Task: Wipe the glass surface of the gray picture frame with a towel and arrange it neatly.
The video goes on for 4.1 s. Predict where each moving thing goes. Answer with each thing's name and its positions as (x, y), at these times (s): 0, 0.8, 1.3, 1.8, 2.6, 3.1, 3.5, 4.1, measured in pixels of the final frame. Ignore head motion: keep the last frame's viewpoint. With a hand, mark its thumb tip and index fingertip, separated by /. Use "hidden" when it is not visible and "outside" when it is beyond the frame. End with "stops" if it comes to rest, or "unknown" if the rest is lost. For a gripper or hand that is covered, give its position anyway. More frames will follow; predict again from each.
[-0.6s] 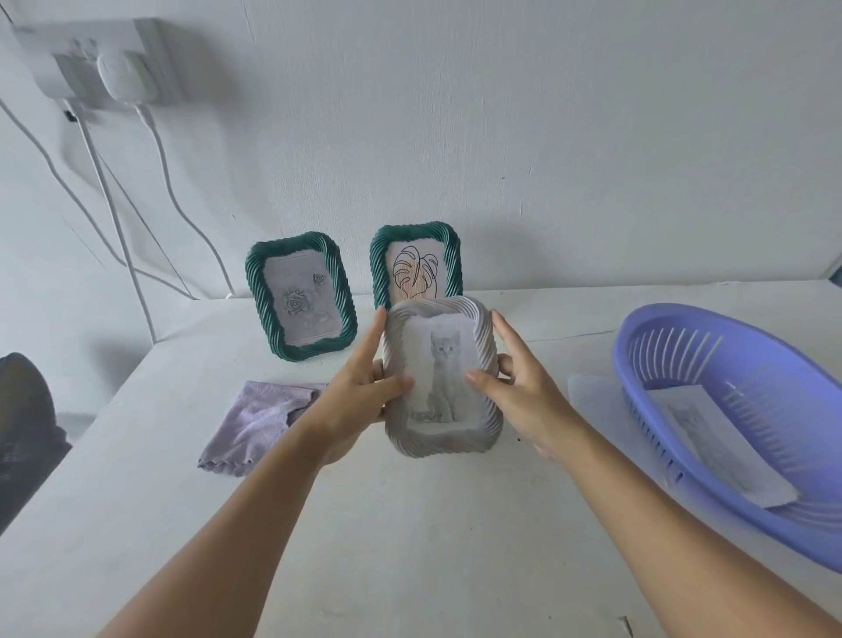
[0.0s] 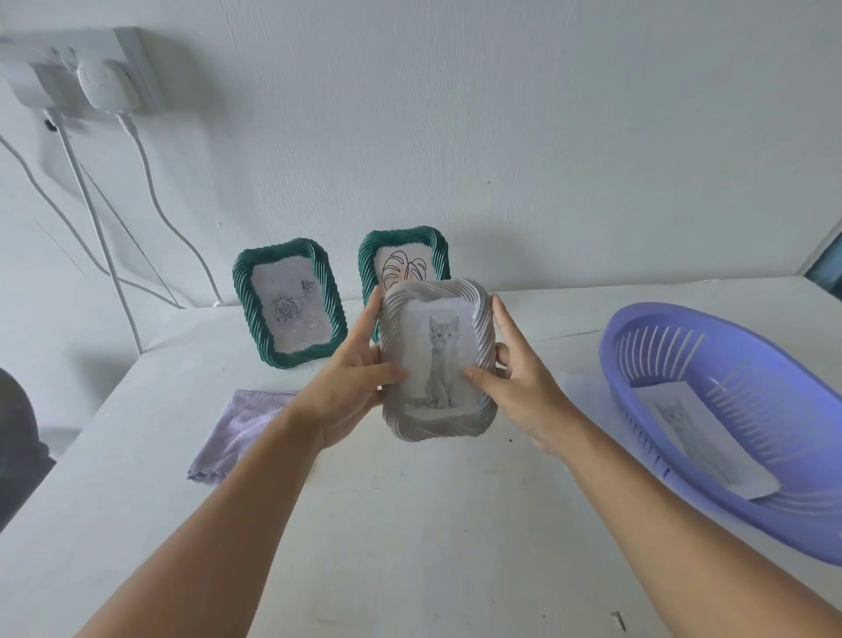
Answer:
gray woven picture frame with cat drawing: (438, 359) (476, 299) (529, 267) (528, 277) stops
stack of white paper prints with rose drawing: (592, 408) (592, 408) (592, 408) (592, 408) (592, 408) (592, 408) (592, 408) (607, 433)
left hand: (402, 375)/(385, 291) (438, 316)/(427, 235) (490, 283)/(491, 210) (488, 283)/(489, 218) (489, 280)/(480, 219) (543, 352)/(522, 326) (587, 400)/(548, 376) (597, 411)/(563, 383)
right hand: (464, 368)/(497, 294) (502, 307)/(537, 221) (554, 276)/(592, 195) (559, 284)/(583, 212) (556, 285)/(580, 212) (604, 306)/(656, 245) (604, 389)/(645, 324) (613, 386)/(658, 327)

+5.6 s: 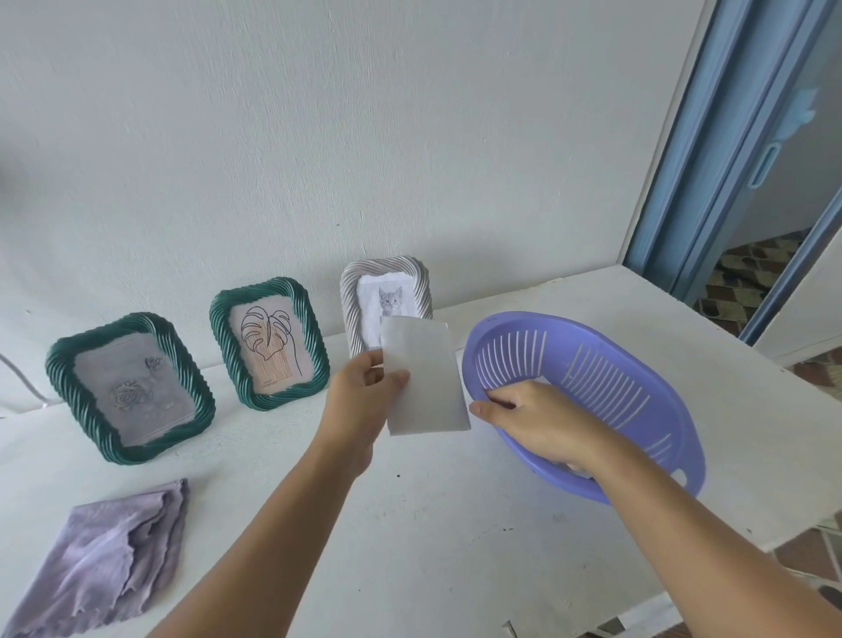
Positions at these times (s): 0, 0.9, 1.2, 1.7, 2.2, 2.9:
stack of white paper prints with rose drawing: (424, 375) (530, 323) (535, 366) (533, 360) (560, 418) (555, 429)
left hand: (401, 377)/(402, 358) (539, 366)/(520, 310) (499, 334)/(462, 296) (509, 342)/(478, 310) (480, 362)/(487, 355) (480, 362)/(477, 343)
right hand: (474, 402)/(508, 437) (543, 321)/(519, 313) (548, 336)/(567, 273) (554, 345)/(557, 289) (572, 388)/(547, 349) (558, 403)/(537, 363)

